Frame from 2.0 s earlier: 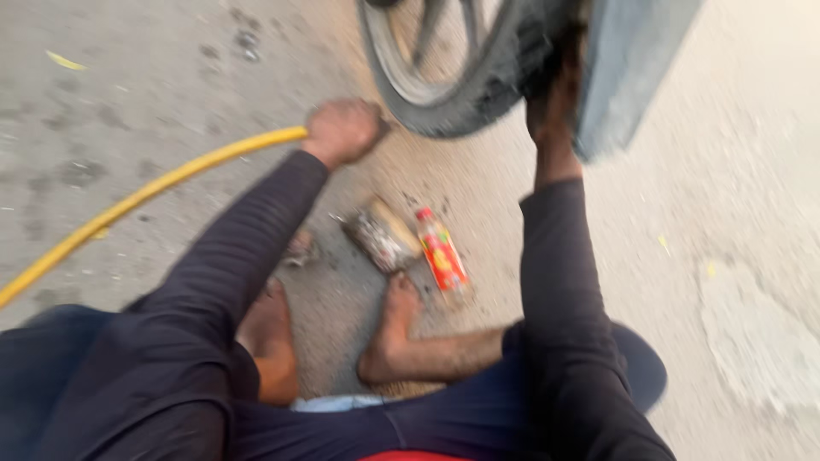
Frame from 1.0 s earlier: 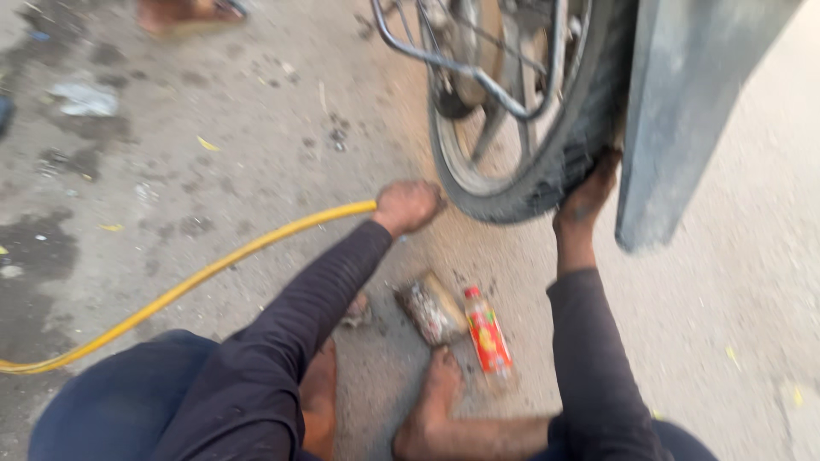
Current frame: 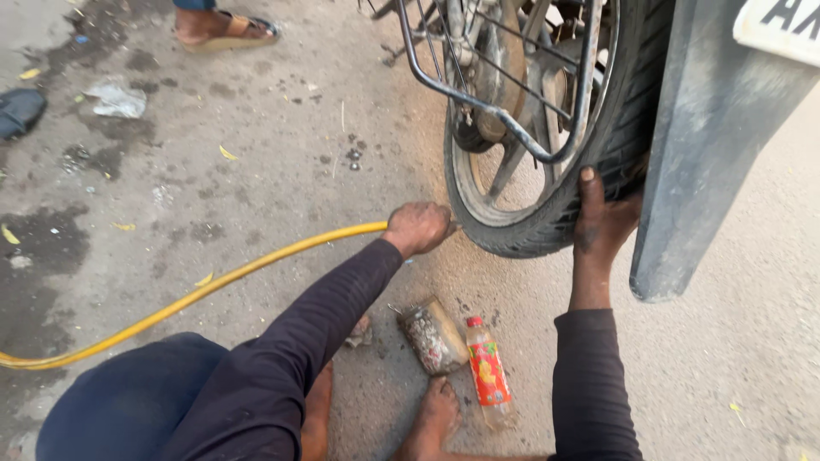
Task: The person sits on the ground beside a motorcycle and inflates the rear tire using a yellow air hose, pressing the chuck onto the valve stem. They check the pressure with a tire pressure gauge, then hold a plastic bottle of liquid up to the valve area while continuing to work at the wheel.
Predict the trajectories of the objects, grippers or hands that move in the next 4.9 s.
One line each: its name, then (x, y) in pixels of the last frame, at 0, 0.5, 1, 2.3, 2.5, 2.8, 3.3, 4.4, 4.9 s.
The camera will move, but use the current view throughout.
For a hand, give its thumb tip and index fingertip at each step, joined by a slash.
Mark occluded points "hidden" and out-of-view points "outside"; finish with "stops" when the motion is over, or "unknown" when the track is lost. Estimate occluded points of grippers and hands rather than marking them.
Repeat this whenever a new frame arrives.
yellow air hose: (220, 282) (221, 276) (244, 271) (238, 300) (232, 305) (228, 309) (230, 294) (307, 231) (302, 228)
motorcycle rear wheel: (553, 109) (556, 90) (570, 143) (575, 94) (574, 84) (572, 82) (569, 87) (570, 190) (570, 190)
left hand: (458, 229)/(438, 223) (463, 223)/(440, 220) (457, 225)/(453, 222) (455, 226)/(436, 229) (456, 231)/(434, 234) (453, 235)/(432, 237) (460, 227)/(440, 231) (531, 199)/(509, 212) (514, 211)/(501, 218)
right hand: (582, 173)/(667, 160) (578, 176)/(659, 166) (568, 214)/(627, 210) (527, 198)/(522, 198) (509, 203)/(510, 206) (518, 201)/(515, 198) (528, 196)/(519, 194) (615, 227)/(595, 210) (604, 229)/(584, 209)

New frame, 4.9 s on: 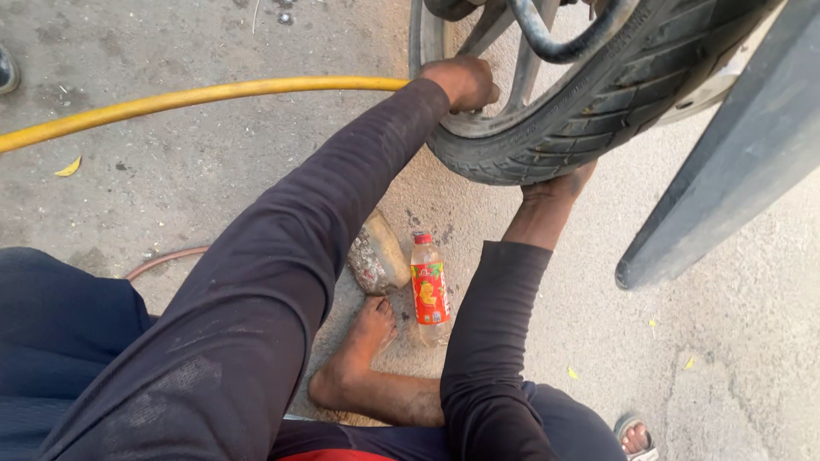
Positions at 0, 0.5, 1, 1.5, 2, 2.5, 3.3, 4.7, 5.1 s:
yellow air hose: (192, 96) (198, 96) (163, 102) (123, 95) (117, 97) (125, 99) hidden hidden (177, 91)
tire pressure gauge with brown tube: (164, 259) (164, 259) (164, 259) (164, 259) (164, 259) (164, 259) (164, 259) (82, 300) (139, 232)
left hand: (488, 93)/(470, 101) (475, 85)/(462, 84) (471, 84)/(459, 83) (462, 73)/(451, 75) stops
right hand: (594, 127)/(575, 98) (568, 134)/(547, 109) (560, 123)/(546, 93) (556, 124)/(547, 90) (578, 142)/(556, 102) (551, 137)/(545, 102) (591, 142)/(563, 91) (228, 323)/(236, 307) (342, 281)/(346, 270)

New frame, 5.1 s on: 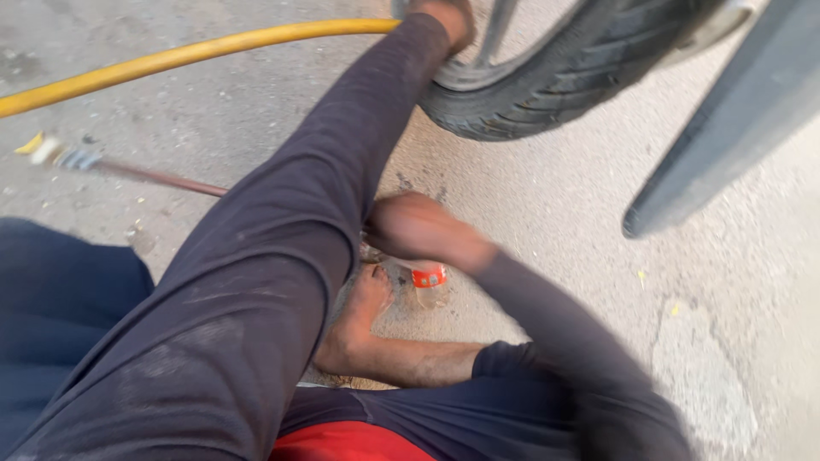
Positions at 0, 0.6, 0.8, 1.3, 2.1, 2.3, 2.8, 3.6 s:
yellow air hose: (192, 54) (208, 41) (208, 41) (205, 43) (211, 46) (213, 49) (201, 50) (117, 69)
tire pressure gauge with brown tube: (205, 188) (573, 342) (586, 327) (580, 312) (573, 291) (598, 308) (587, 303) (581, 265)
left hand: (466, 15)/(463, 10) (461, 14)/(454, 14) (458, 19)/(453, 16) (456, 26)/(450, 22) (461, 20)/(455, 16) (462, 17)/(454, 15) (465, 14)/(456, 10) (464, 23)/(451, 26)
right hand: (369, 239)/(371, 229) (532, 313)/(529, 312) (536, 298)/(528, 295) (577, 256)/(566, 242) (583, 237)/(576, 227) (589, 245)/(568, 227) (591, 242)/(575, 221) (573, 228)/(555, 217)

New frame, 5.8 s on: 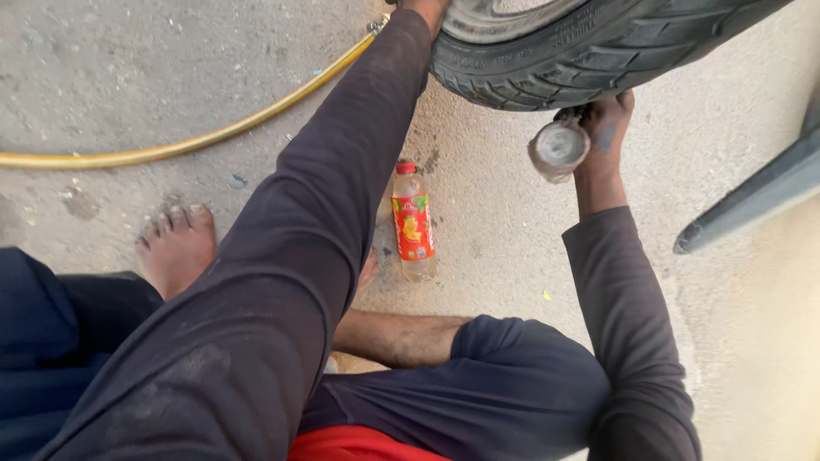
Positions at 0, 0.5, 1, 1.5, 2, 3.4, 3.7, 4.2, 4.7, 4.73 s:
yellow air hose: (218, 134) (218, 134) (186, 149) (169, 157) (66, 133) (140, 8) (134, 12) (116, 26) (73, 26) (73, 27)
tire pressure gauge with brown tube: (560, 147) (523, 156) (529, 157) (472, 232) stops
motorcycle rear wheel: (564, 32) (564, 32) (564, 32) (564, 32) (591, 27) outside stops
right hand: (594, 78)/(590, 72) (567, 90)/(556, 91) (582, 96)/(578, 89) (479, 185)/(472, 171) (592, 99)/(597, 37) (634, 89)/(611, 30) (654, 83)/(637, 31) (638, 66)/(629, 24) (633, 55)/(620, 4) (634, 57)/(620, 4)

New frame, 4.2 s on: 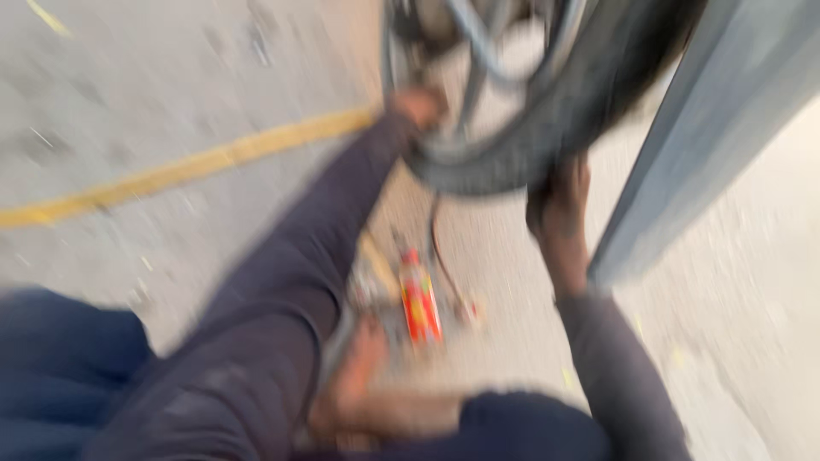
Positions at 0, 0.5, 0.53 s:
yellow air hose: (192, 166) (163, 169) (162, 170)

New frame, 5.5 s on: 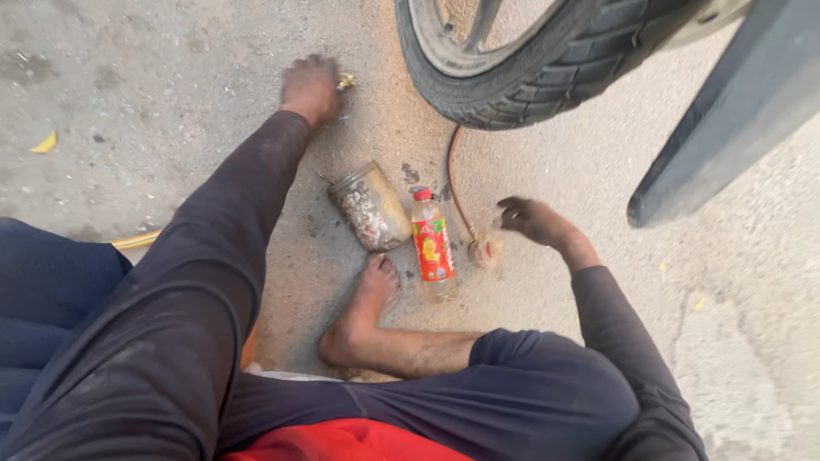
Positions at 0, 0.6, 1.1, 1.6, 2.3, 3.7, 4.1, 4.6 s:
yellow air hose: (141, 239) (311, 228) stops
plastic bottle with red label: (433, 246) (424, 234) (515, 254) (455, 277) (420, 271) (410, 271) (414, 274) (428, 268)
motorcycle rear wheel: (525, 45) hidden hidden hidden (436, 76) (435, 75) (431, 75) (432, 84)
right hand: (496, 223)/(499, 205) (403, 265)/(447, 227) (515, 279)/(529, 236) (484, 305)/(470, 255) (444, 293)/(433, 261) (433, 299)/(417, 265) (433, 300)/(417, 266) (451, 294)/(432, 260)

